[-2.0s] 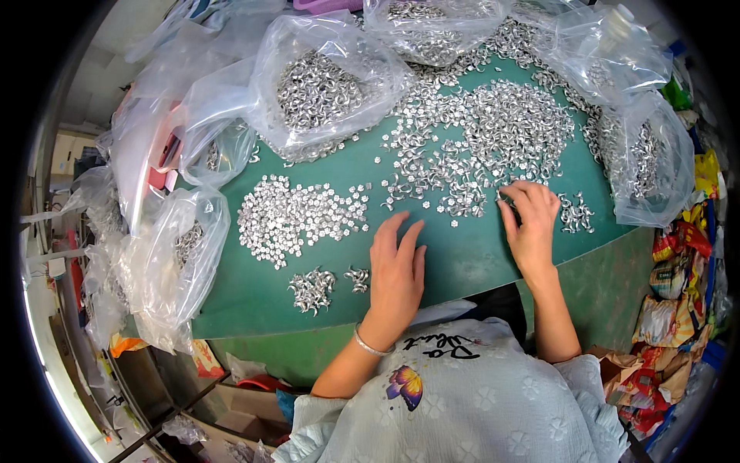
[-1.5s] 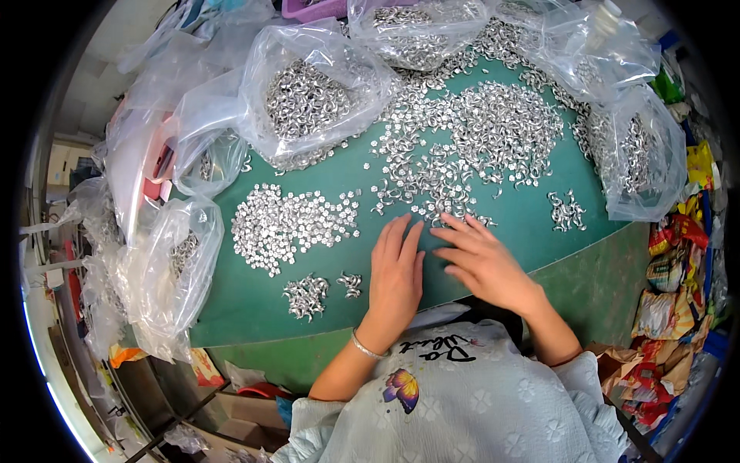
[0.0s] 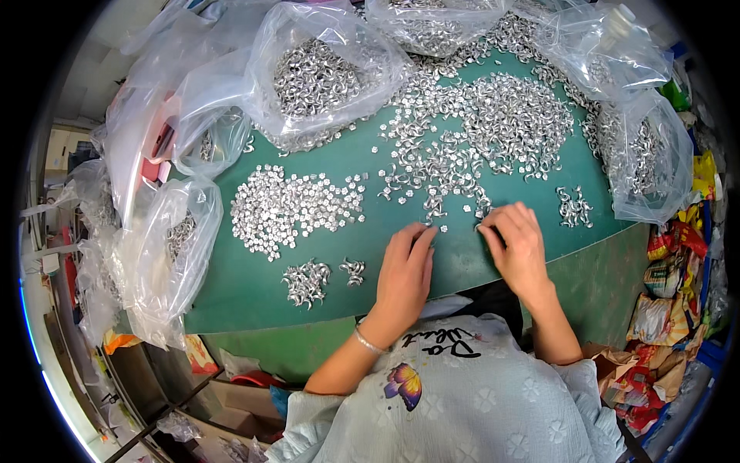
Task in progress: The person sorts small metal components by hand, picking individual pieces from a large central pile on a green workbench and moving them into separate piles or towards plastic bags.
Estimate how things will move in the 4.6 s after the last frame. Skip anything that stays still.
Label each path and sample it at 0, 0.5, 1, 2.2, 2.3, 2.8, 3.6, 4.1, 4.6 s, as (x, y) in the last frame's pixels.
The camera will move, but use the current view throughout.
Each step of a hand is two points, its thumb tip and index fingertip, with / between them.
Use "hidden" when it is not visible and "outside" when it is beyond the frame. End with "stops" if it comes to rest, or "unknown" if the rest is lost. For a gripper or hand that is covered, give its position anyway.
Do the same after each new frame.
curved silver metal piece: (476, 228) (522, 216) hidden hidden hidden hidden hidden hidden hidden
left hand: (431, 253)/(433, 229) (434, 247)/(422, 214) (459, 246)/(463, 226) (441, 256)/(448, 236) (429, 249)/(429, 224) (419, 242)/(421, 222) (462, 266)/(463, 240) (440, 251)/(433, 219) (430, 253)/(413, 224)
right hand: (480, 231)/(487, 229) (524, 224)/(528, 220) (508, 214)/(512, 206) (509, 238)/(514, 229) (538, 219)/(543, 214) (485, 231)/(492, 220) (483, 235)/(485, 227) (564, 213)/(568, 206) (462, 224)/(461, 211)

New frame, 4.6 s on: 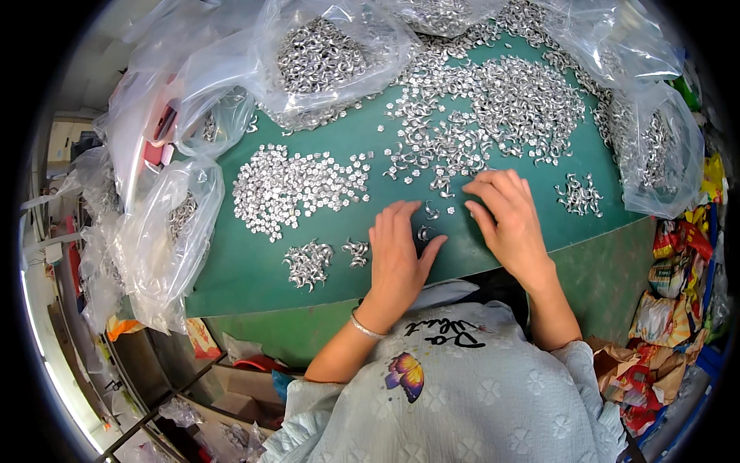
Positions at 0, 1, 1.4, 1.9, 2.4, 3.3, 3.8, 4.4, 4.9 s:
small bunch of curved silver pieces: (357, 252) (357, 252) (357, 252) (357, 252) (357, 252) (357, 252) (351, 249) (344, 246) (336, 249)
curved silver metal piece: hidden hidden hidden (447, 208) (425, 218) hidden hidden hidden hidden
curved silver metal piece: hidden hidden hidden hidden hidden hidden (416, 257) (519, 219) hidden
left hand: (436, 235)/(420, 205) (437, 240)/(438, 223) (405, 243)/(404, 229) (418, 255)/(409, 232) (423, 251)/(429, 225) (433, 259)/(439, 236) (385, 253)/(379, 226) (360, 251)/(358, 241) (408, 236)/(409, 213)
right hand: (470, 207)/(469, 192) (451, 198)/(459, 196) (430, 237)/(433, 227) (455, 210)/(457, 204) (437, 222)/(430, 210) (441, 215)/(435, 202) (426, 267)/(422, 250) (522, 224)/(528, 216) (504, 188)/(511, 169)

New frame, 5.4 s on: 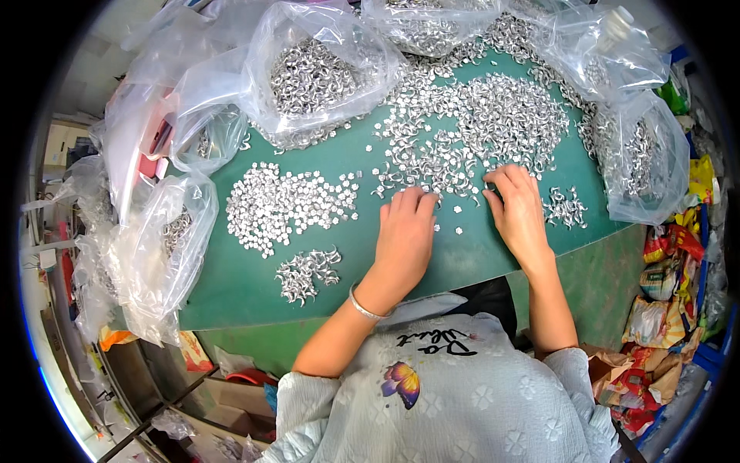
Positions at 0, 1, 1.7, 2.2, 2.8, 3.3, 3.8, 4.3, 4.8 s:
curved silver metal piece: hidden hidden hidden hidden hidden (467, 197) (474, 198) (476, 196) (491, 192)
left hand: (429, 219)/(436, 195) (429, 262)/(429, 254) (427, 260)/(424, 247) (420, 270)/(421, 249) (417, 266)/(419, 245) (413, 268)/(416, 248) (401, 269)/(403, 254) (396, 268)/(396, 254) unknown
right hand: (489, 190)/(488, 181) (473, 216)/(477, 209) (447, 208)/(453, 208) (438, 204)/(440, 198) (433, 229)/(434, 221) (469, 199)/(471, 190) (479, 203)/(478, 194) (477, 202)/(476, 191) (491, 195)/(494, 186)

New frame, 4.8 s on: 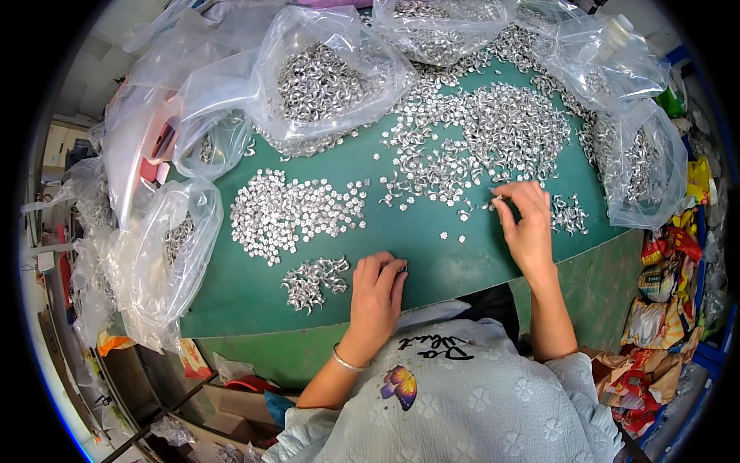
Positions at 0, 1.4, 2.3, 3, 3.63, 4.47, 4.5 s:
right hand: (496, 204)/(499, 194) (476, 209)/(475, 202) (539, 210)/(542, 204) (519, 212)/(522, 204) (545, 210)/(555, 204) (442, 177)/(437, 150) (449, 171)/(446, 144)

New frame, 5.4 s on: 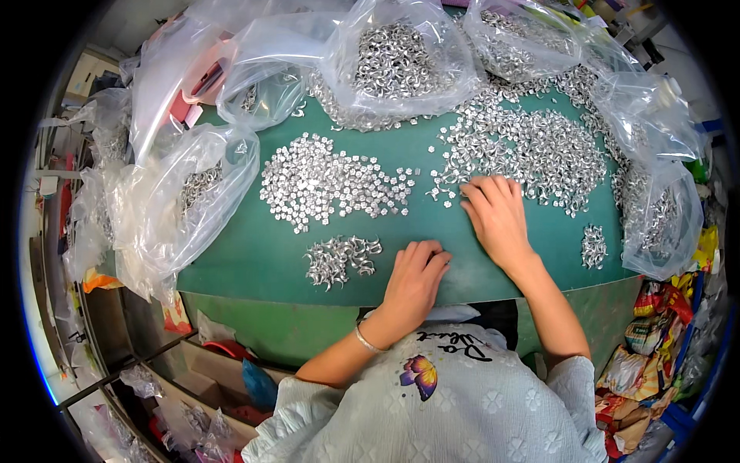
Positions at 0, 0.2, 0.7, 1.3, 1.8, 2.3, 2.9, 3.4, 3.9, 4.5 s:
left hand: (444, 271)/(449, 256) (440, 272)/(445, 259) (449, 273)/(448, 246) (446, 275)/(453, 257) (422, 270)/(428, 255) (395, 260)/(395, 245) (398, 251)/(398, 235) (406, 252)/(405, 232) (413, 257)/(415, 237) (428, 264)/(425, 232)
right hand: (466, 203)/(465, 192) (477, 206)/(477, 196) (461, 228)/(463, 221) (450, 196)/(446, 190) (440, 201)/(437, 192) (511, 233)/(511, 228) (468, 190)/(469, 186) (437, 226)/(435, 218) (455, 177)/(450, 172) (452, 226)/(452, 216)

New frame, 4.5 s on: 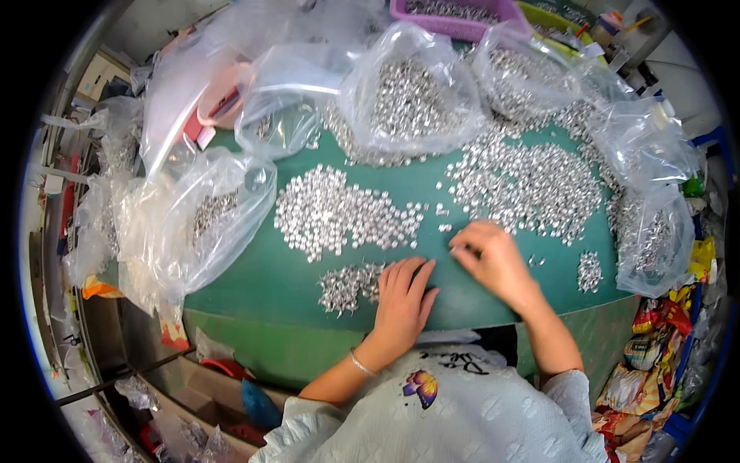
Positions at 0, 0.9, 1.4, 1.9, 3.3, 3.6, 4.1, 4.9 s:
small bunch of curved silver pieces: hidden hidden hidden hidden hidden hidden (504, 249) (473, 283)
left hand: (433, 292)/(431, 262) (409, 283)/(411, 274) (394, 281)/(398, 270) (433, 217)/(442, 203) (456, 281)/(463, 267) (469, 287)/(476, 271) (472, 293)/(483, 270) (456, 296)/(465, 267)
right hand: (456, 255)/(456, 247) (464, 244)/(460, 218) (485, 229)/(486, 203) (462, 240)/(454, 212) (482, 261)/(486, 258) (515, 254)/(518, 243) (510, 254)/(515, 251) (486, 285)/(490, 275)

